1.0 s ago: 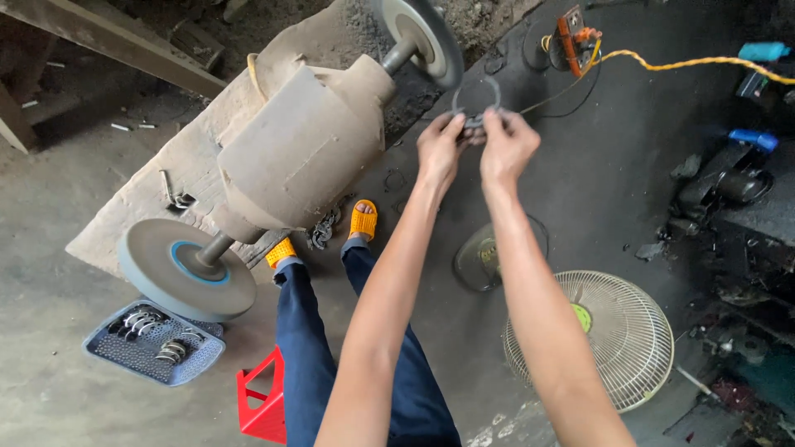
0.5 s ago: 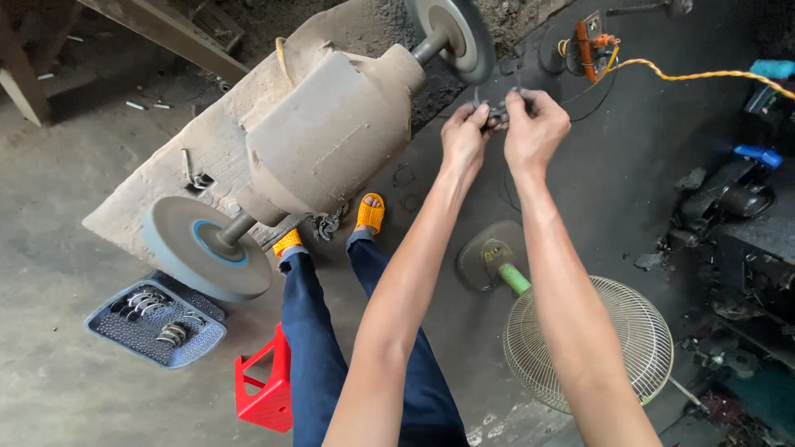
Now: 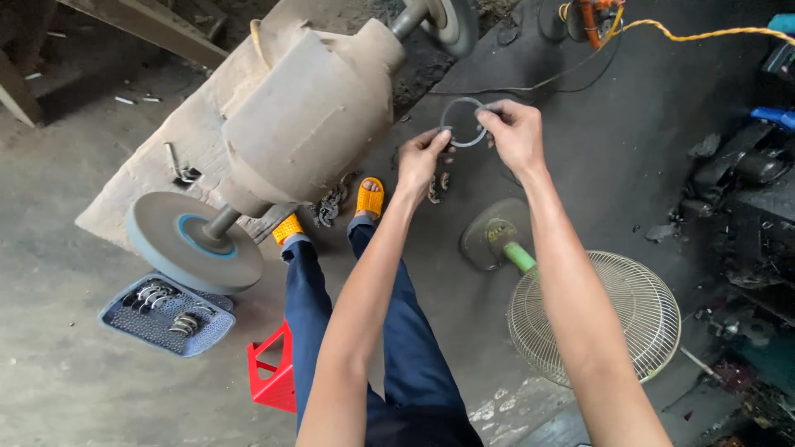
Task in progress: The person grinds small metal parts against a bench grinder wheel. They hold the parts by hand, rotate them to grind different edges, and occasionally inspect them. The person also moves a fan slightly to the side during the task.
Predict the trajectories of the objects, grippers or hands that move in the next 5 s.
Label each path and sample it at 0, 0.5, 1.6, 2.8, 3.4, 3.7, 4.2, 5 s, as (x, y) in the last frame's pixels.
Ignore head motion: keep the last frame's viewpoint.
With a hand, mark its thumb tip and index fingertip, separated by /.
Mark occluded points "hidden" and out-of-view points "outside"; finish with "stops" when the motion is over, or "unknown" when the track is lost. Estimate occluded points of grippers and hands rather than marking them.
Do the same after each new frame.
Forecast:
gray metal ring: (465, 122) (486, 62) (459, 114) (462, 115) (459, 74) (451, 114) (471, 102) (475, 71)
left hand: (447, 129)/(444, 129) (470, 81)/(470, 81) (440, 123)/(441, 125) (444, 130)/(445, 126) (450, 93)/(449, 90) (437, 126)/(431, 125) (451, 109)/(451, 107) (458, 92)/(459, 88)
right hand: (482, 111)/(480, 112) (497, 75)/(492, 78) (477, 123)/(477, 122) (485, 133)/(484, 129) (478, 68)/(477, 72) (472, 106)/(471, 105) (486, 114)/(483, 115) (493, 76)/(492, 75)

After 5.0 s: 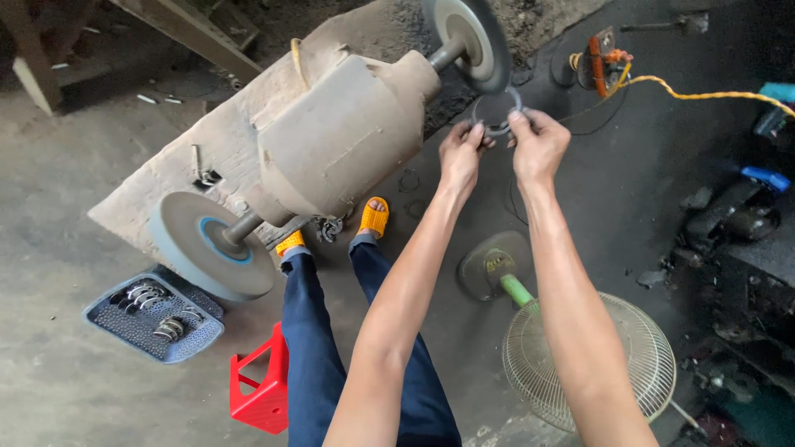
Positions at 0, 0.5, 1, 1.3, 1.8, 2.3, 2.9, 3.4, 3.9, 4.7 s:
gray metal ring: (497, 109) (482, 143) (496, 104) (500, 111) (476, 148) (500, 108) (481, 110) (481, 146) (478, 110) (495, 108)
left hand: (478, 126)/(478, 123) (462, 150)/(461, 148) (475, 119)/(477, 119) (480, 124)/(479, 120) (458, 156)/(452, 152) (478, 119)/(479, 118) (463, 129)/(460, 130) (466, 152)/(461, 149) (464, 122)/(465, 121) (479, 119)/(478, 121)
right hand: (515, 115)/(514, 115) (511, 144)/(505, 145) (509, 115)/(508, 115) (514, 121)/(513, 120) (496, 144)/(496, 144) (515, 121)/(514, 120) (494, 112)/(491, 112) (515, 146)/(506, 150) (501, 106)/(500, 107) (512, 119)/(507, 124)

